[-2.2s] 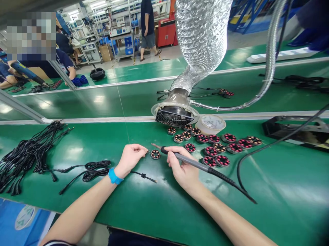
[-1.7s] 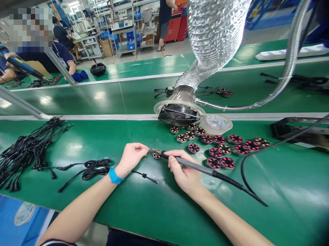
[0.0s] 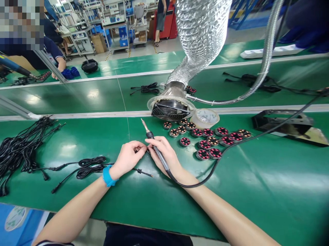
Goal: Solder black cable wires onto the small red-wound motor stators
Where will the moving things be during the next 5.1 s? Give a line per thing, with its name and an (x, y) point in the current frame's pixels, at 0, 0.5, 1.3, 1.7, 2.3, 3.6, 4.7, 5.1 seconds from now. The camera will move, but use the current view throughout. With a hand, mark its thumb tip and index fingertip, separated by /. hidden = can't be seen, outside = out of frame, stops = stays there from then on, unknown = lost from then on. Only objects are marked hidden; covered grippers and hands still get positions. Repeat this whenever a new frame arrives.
soldering iron: (159, 154) (158, 158) (161, 154) (161, 154) (190, 166) (190, 163) (158, 157) (158, 158)
right hand: (152, 148)/(145, 141) (152, 150)/(143, 144) (152, 149)/(146, 141) (152, 149)/(147, 141) (168, 154)/(163, 158) (168, 152)/(162, 154) (151, 152)/(143, 143) (151, 152)/(145, 144)

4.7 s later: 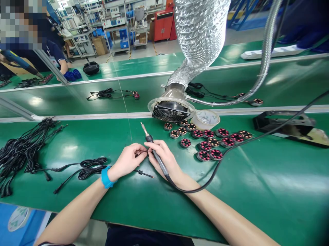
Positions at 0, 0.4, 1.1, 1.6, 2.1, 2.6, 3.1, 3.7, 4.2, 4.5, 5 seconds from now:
soldering iron: (158, 159) (159, 159) (157, 160) (159, 161) (163, 155) (187, 161) (188, 168) (191, 164) (167, 157) (161, 156) (165, 153)
right hand: (151, 153)/(144, 144) (152, 154)/(145, 145) (151, 154)/(143, 146) (152, 155)/(144, 146) (155, 152)/(152, 142) (168, 149)/(164, 149) (168, 157)/(162, 161) (170, 152)/(165, 154) (158, 152)/(153, 140) (153, 155)/(149, 139) (152, 154)/(150, 140)

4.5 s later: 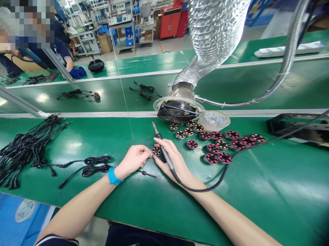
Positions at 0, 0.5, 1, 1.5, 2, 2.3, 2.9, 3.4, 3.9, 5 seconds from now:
soldering iron: (167, 156) (170, 154) (171, 154) (168, 155) (166, 154) (166, 154) (165, 157) (165, 157) (165, 158) (173, 169)
copper-wound motor stator: (157, 151) (154, 155) (155, 158) (156, 151) (155, 151) (155, 151) (155, 151) (153, 152) (150, 149) (140, 123)
left hand: (152, 152)/(151, 157) (152, 150)/(149, 157) (152, 149)/(149, 158) (148, 152)/(144, 154) (152, 152)/(150, 155) (151, 151)/(150, 154) (151, 147)/(149, 155) (151, 151)/(151, 157) (153, 144)/(149, 150) (98, 159)/(96, 158)
right hand: (157, 155)/(154, 139) (156, 155)/(155, 140) (156, 153)/(156, 140) (158, 155)/(156, 141) (155, 155)/(154, 141) (155, 155)/(154, 142) (157, 153)/(152, 143) (157, 153)/(152, 143) (157, 154)/(151, 146) (161, 156)/(158, 156)

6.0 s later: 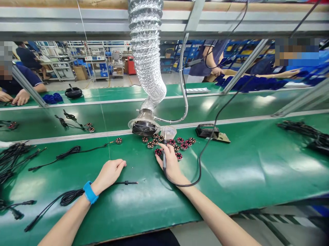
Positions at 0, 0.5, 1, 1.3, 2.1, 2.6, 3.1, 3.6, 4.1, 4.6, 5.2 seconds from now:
soldering iron: (164, 161) (135, 166) (139, 162) (139, 163) (138, 162) (140, 163) (139, 163) (140, 163) (143, 161) (142, 162) (144, 165)
red-wound motor stator: (158, 152) (130, 164) (130, 161) (131, 161) (131, 161) (132, 162) (132, 162) (132, 162) (135, 159) (133, 161) (131, 161)
left hand: (125, 161)/(127, 169) (127, 163)/(124, 172) (125, 163)/(125, 168) (126, 158)/(126, 162) (127, 156)/(124, 164) (128, 157)/(125, 162) (128, 157)/(128, 162) (129, 158)/(128, 164) (136, 181)/(133, 181) (130, 166)/(130, 168) (130, 165)/(128, 169)
right hand: (158, 155)/(158, 145) (127, 168)/(126, 155) (135, 165)/(130, 153) (133, 164)/(129, 152) (133, 165)/(129, 153) (133, 165)/(130, 153) (133, 165)/(129, 154) (133, 165)/(130, 153) (136, 162)/(133, 151) (135, 165)/(131, 153) (133, 163)/(132, 155)

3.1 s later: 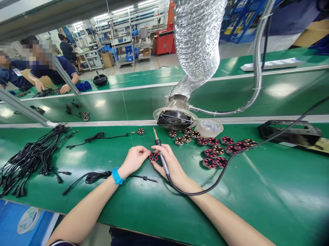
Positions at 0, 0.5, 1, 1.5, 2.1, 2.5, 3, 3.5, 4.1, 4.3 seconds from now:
soldering iron: (163, 160) (164, 160) (168, 159) (166, 161) (169, 165) (171, 167) (169, 165) (165, 168) (188, 167) (187, 166)
left hand: (150, 151)/(149, 156) (151, 152)/(149, 158) (157, 181)/(153, 178) (152, 163)/(151, 164) (151, 161)/(149, 165) (155, 168)/(152, 171) (152, 164)/(149, 168) (152, 162)/(151, 165) (148, 155)/(148, 158) (148, 155)/(148, 157)
right hand: (155, 161)/(152, 148) (155, 161)/(152, 148) (159, 158)/(156, 145) (158, 162)/(153, 148) (155, 160)/(154, 151) (157, 159)/(155, 152) (155, 161)/(153, 152) (155, 161)/(150, 154) (167, 155)/(161, 158) (167, 157)/(161, 160)

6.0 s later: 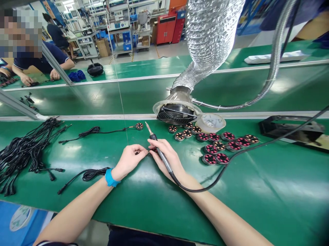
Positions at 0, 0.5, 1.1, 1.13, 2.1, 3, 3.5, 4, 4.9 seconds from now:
soldering iron: (164, 159) (163, 159) (161, 160) (161, 160) (196, 169) (192, 168) (196, 169) (170, 158) (172, 158)
right hand: (154, 151)/(148, 142) (153, 150)/(147, 142) (153, 152)/(145, 145) (153, 153)/(145, 145) (176, 154)/(166, 161) (175, 155)/(164, 164) (178, 153)/(166, 163) (159, 155)/(155, 142) (158, 152)/(156, 140)

